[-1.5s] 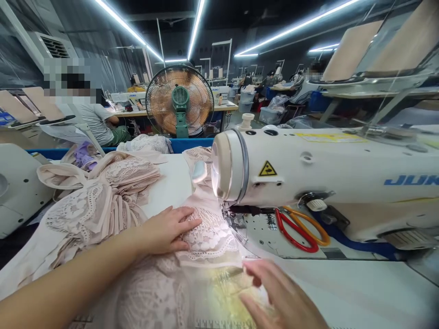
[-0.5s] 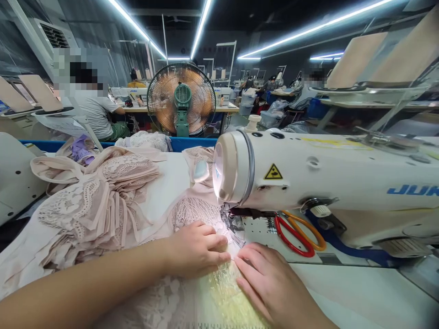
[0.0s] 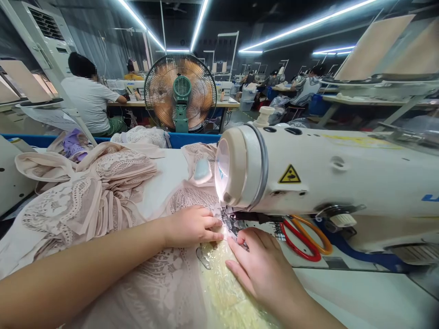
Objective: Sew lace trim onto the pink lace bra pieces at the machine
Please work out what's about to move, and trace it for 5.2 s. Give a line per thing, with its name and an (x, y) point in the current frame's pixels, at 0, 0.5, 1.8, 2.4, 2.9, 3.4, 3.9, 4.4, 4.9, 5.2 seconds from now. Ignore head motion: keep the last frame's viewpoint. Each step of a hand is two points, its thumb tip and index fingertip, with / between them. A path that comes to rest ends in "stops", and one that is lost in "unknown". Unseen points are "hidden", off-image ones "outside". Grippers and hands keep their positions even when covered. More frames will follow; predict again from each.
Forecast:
pink lace bra piece: (180, 247) (181, 239) (201, 251) (202, 251) (202, 251) (204, 256) stops
left hand: (212, 238)/(222, 239) (211, 225)/(220, 227) (207, 229)/(212, 228) (214, 234)/(209, 237) (222, 241)/(219, 244) (225, 280)/(224, 243) (226, 282)/(228, 242) (229, 278)/(235, 242) (229, 273)/(232, 240) (229, 270)/(227, 241)
right hand: (233, 257)/(229, 245) (234, 257)/(229, 241) (227, 290)/(228, 309) (237, 292)/(229, 255) (231, 289)/(221, 261) (236, 297)/(233, 248) (237, 296)/(229, 254) (235, 293)/(228, 260) (239, 293)/(229, 259) (241, 292)/(228, 257)

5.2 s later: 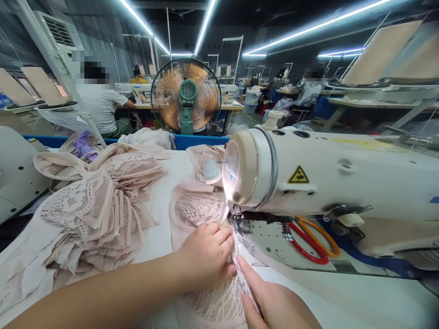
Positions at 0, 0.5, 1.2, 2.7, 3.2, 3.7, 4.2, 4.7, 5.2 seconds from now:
pink lace bra piece: (209, 254) (209, 252) (213, 248) (213, 246) (216, 248) stops
wooden-handled awl: hidden hidden hidden hidden hidden hidden (275, 299) (253, 279) (252, 276)
left hand: (236, 269)/(234, 241) (237, 265)/(232, 238) (238, 252)/(230, 240) (229, 246)/(229, 246) (236, 307)/(236, 239) stops
right hand: (249, 292)/(235, 257) (250, 286)/(235, 254) (250, 267)/(235, 243) (249, 264)/(232, 238) (254, 263)/(243, 244) unknown

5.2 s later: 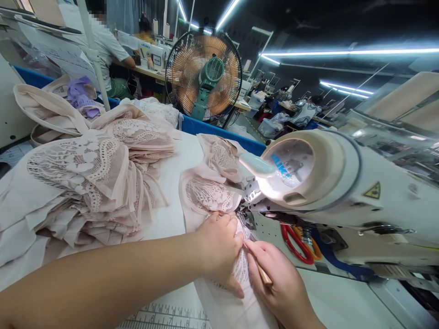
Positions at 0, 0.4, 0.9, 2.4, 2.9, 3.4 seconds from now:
pink lace bra piece: (223, 239) (223, 239) (220, 235) (224, 222) (219, 225) (218, 218)
wooden-handled awl: (259, 267) (257, 270) (254, 268) (316, 268) (276, 224) (276, 224)
left hand: (242, 292)/(238, 234) (241, 292)/(238, 233) (239, 292)/(239, 231) (211, 247)/(219, 216) (209, 269)/(206, 210) (201, 234)/(204, 195)
right hand: (251, 257)/(243, 241) (250, 260)/(242, 241) (252, 258)/(242, 240) (305, 257)/(296, 239) (266, 270)/(250, 260) (264, 270)/(239, 229)

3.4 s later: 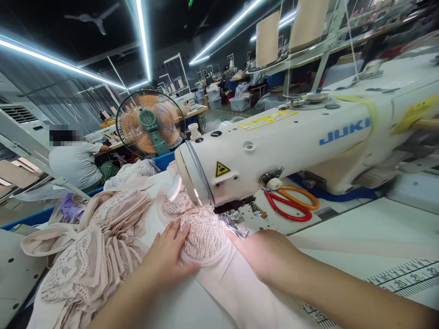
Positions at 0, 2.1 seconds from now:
pink lace bra piece: (204, 239) (198, 218)
left hand: (195, 266)/(187, 225) (235, 294)/(236, 260)

